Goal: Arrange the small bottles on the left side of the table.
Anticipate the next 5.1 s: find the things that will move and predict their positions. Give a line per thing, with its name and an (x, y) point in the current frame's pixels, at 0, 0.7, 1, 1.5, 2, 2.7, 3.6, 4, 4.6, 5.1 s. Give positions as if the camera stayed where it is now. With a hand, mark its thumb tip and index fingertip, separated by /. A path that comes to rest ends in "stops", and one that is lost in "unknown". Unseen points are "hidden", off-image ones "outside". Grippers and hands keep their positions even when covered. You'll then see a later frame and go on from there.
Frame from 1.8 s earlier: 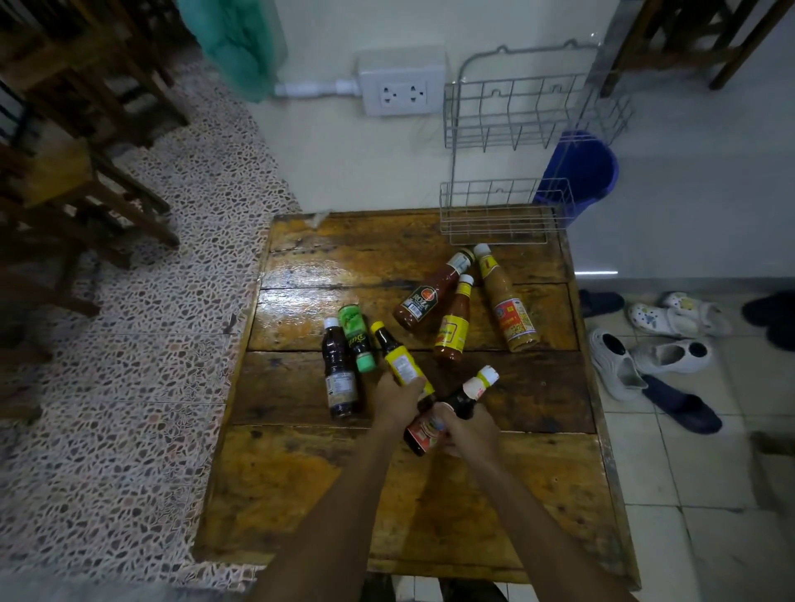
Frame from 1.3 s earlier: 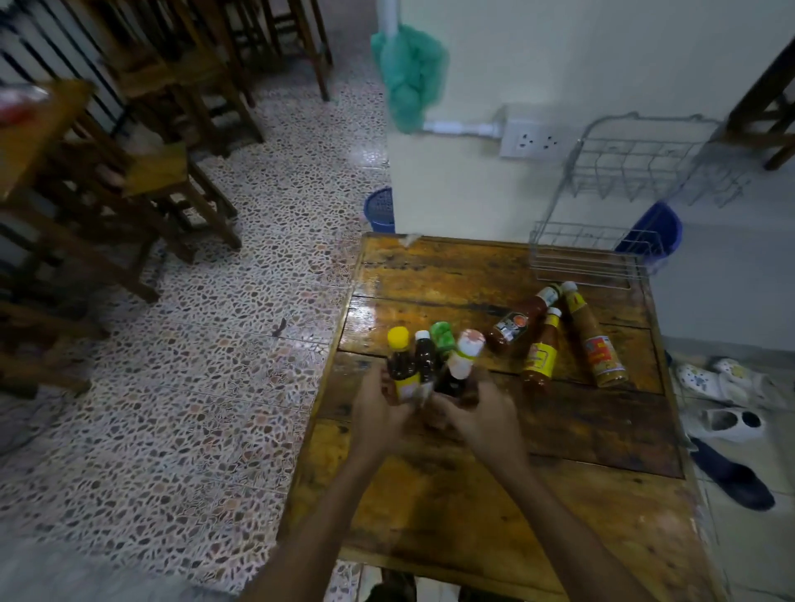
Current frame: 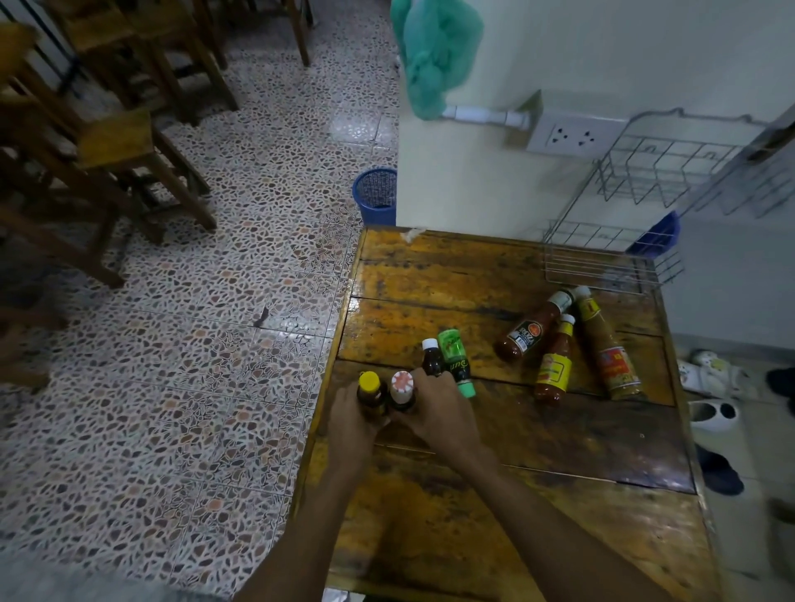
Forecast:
dark sauce bottle with white cap: (432, 359) (432, 359) (449, 420) (374, 479) (360, 437) (368, 430) stops
small bottle with green cap and label: (456, 360) (456, 360) (490, 385) (428, 439) (407, 427) (401, 426) stops
red sauce bottle with gold cap: (532, 328) (532, 328) (532, 328) (532, 328) (532, 328) (532, 328) (532, 328) (545, 317) (538, 330) (499, 433)
red sauce bottle with yellow label and white cap: (556, 361) (556, 361) (556, 361) (556, 361) (556, 361) (556, 361) (556, 361) (559, 352) (561, 379) (538, 406)
left hand: (390, 420)/(374, 395) (463, 420)/(427, 420) (465, 467)/(451, 460) (398, 530)/(373, 484) (380, 451)/(360, 424) (381, 449)/(366, 413) (533, 409)/(502, 382) (546, 334)/(518, 312) (537, 358)/(514, 339) (514, 467)/(482, 430)
right hand: (393, 416)/(409, 386) (464, 389)/(474, 391) (504, 405)/(512, 401) (429, 441)/(442, 424) (398, 437)/(417, 419) (394, 441)/(412, 413) (574, 378)/(591, 365) (554, 354)/(571, 351) (556, 379)/(569, 374) (529, 430)/(540, 399)

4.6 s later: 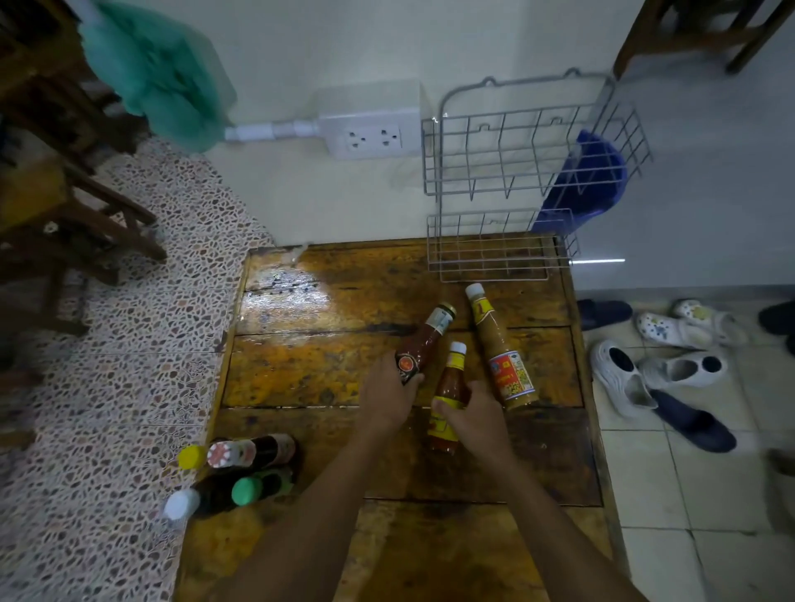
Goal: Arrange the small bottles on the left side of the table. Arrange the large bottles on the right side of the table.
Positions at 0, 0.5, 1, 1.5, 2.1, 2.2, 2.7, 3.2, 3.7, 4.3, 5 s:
red sauce bottle with gold cap: (421, 346) (353, 484) (228, 576) (202, 571) (196, 569) stops
red sauce bottle with yellow label and white cap: (448, 397) (396, 447) (285, 523) (265, 534) stops
tall orange sauce bottle with white cap: (501, 349) (501, 349) (501, 349) (501, 349) (501, 349) (501, 349) (500, 348) (493, 348) (458, 441) (387, 504) (420, 542)
left hand: (421, 379)/(399, 359) (377, 517)/(342, 480) (270, 585)/(235, 551) (253, 560)/(220, 530) (285, 587)/(245, 566) (305, 594)/(264, 573) (472, 457)/(435, 424) (501, 375)/(474, 368) (503, 444)/(474, 429) (410, 596)/(413, 520) outside/(408, 577)
right hand: (435, 403)/(458, 391) (382, 479)/(394, 441) (272, 556)/(277, 517) (260, 553)/(254, 517) (301, 555)/(305, 503) (340, 539)/(346, 491) (505, 410)/(529, 383) (500, 399)/(517, 381) (466, 525)/(478, 484) (409, 501)/(417, 457) (480, 575)/outside

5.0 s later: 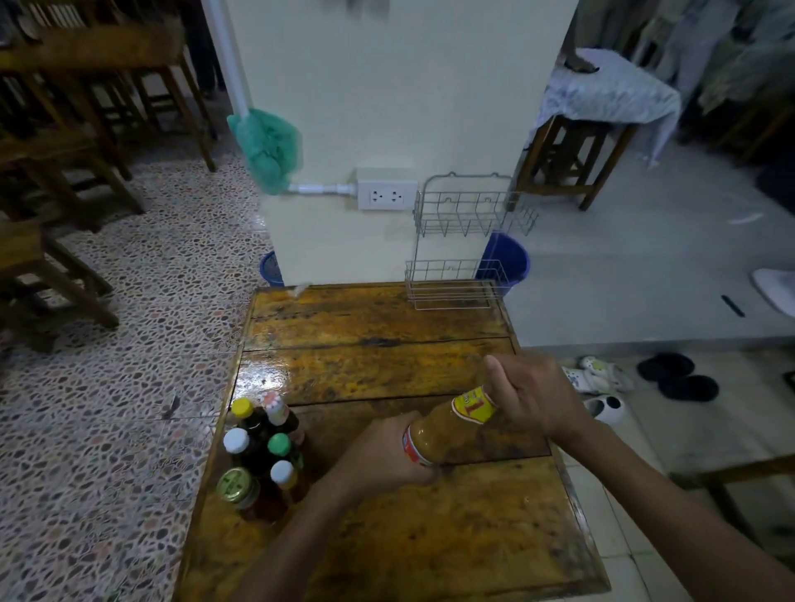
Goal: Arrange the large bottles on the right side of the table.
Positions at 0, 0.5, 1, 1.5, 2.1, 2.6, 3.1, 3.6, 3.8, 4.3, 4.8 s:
tall orange sauce bottle with white cap: (437, 432) (464, 447) (488, 440) (490, 442) (496, 451) (497, 471) (526, 362) (517, 375) stops
left hand: (448, 477)/(436, 438) (459, 469)/(440, 440) (482, 475)/(468, 444) (483, 465)/(465, 437) (492, 487)/(478, 457) (488, 488)/(474, 461) (539, 389)/(517, 365) (528, 393)/(503, 371) (528, 401)/(507, 371) (386, 478)/(363, 465) (324, 517)/(307, 502)
right hand: (493, 352)/(500, 385) (522, 389)/(521, 426) (538, 401)/(544, 416) (527, 416)/(542, 428) (542, 396)/(551, 419) (536, 438)/(548, 454) (528, 346)/(546, 325) (522, 362)/(529, 344) (523, 366)/(531, 348) (424, 373)/(431, 351) (281, 489)/(285, 465)

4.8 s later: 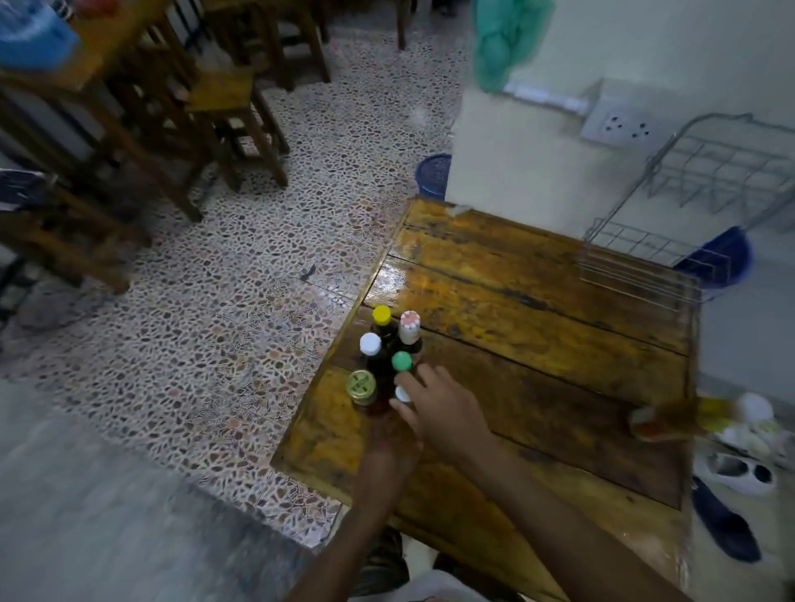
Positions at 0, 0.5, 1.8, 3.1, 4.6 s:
red sauce bottle with yellow label and white cap: (402, 402) (509, 439) (636, 518) (685, 466) (674, 454)
left hand: (418, 441)/(406, 419) (514, 465)/(515, 435) (616, 536)/(612, 504) (671, 486)/(668, 450) (405, 463)/(382, 454)
right hand: (396, 405)/(404, 386) (521, 426)/(543, 435) (697, 510)/(701, 538) (695, 474)/(718, 474) (444, 445)/(454, 433)

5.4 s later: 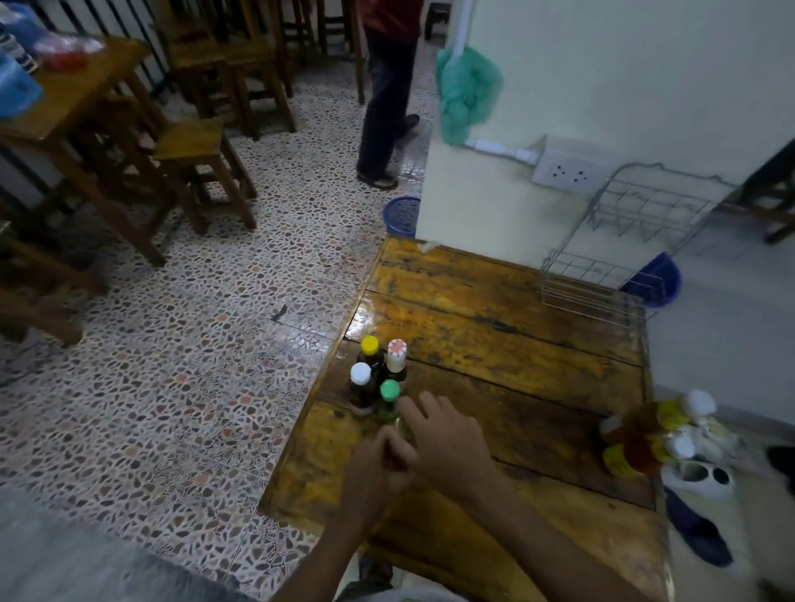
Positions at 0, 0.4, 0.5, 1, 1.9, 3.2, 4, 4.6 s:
red sauce bottle with gold cap: (397, 441) (525, 474) (546, 485) (577, 507) (606, 541) (622, 534) (652, 486) (656, 485)
left hand: (420, 464)/(409, 443) (525, 503)/(527, 456) (536, 510)/(543, 465) (585, 547)/(580, 494) (616, 575)/(612, 527) (641, 566)/(625, 512) (662, 502)/(652, 489) (650, 517)/(618, 471)
right hand: (398, 432)/(412, 415) (585, 447)/(592, 463) (612, 457)/(613, 474) (639, 508)/(646, 509) (679, 592)/(690, 559) (684, 515)/(690, 531) (670, 483)/(702, 484) (694, 484)/(742, 481)

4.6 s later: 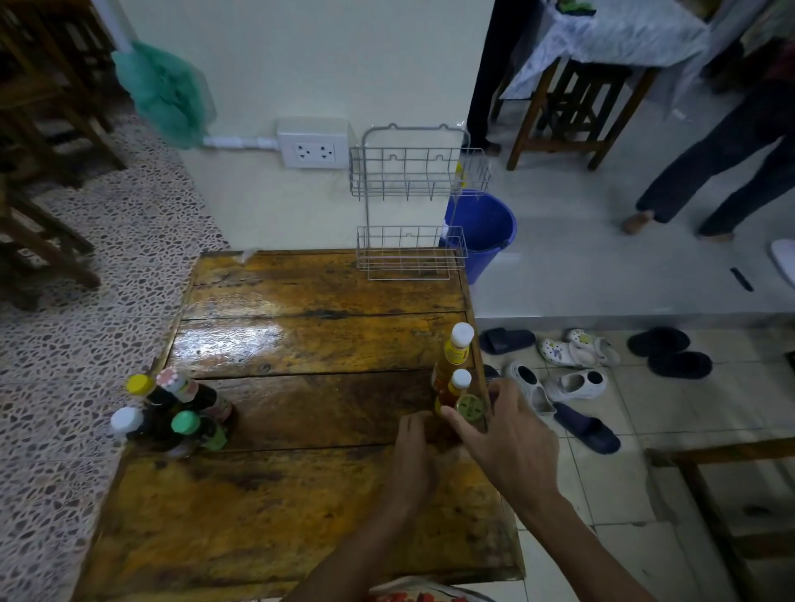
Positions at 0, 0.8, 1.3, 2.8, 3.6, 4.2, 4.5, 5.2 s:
small bottle with green cap and label: (200, 429) (200, 429) (231, 455) (292, 461) (349, 476) (407, 427) (419, 415) (422, 418)
left hand: (458, 450)/(432, 417) (207, 489)/(180, 477) (237, 464)/(228, 432) (274, 471)/(271, 454) (335, 468)/(343, 452) (407, 441)/(405, 410) (424, 424)/(419, 403) (426, 443)/(421, 407)
right hand: (441, 413)/(484, 394) (170, 440)/(165, 404) (183, 454)/(214, 442) (291, 427)/(299, 454) (375, 459)/(369, 485) (399, 441)/(417, 399) (416, 442)/(428, 391) (409, 444)/(428, 392)

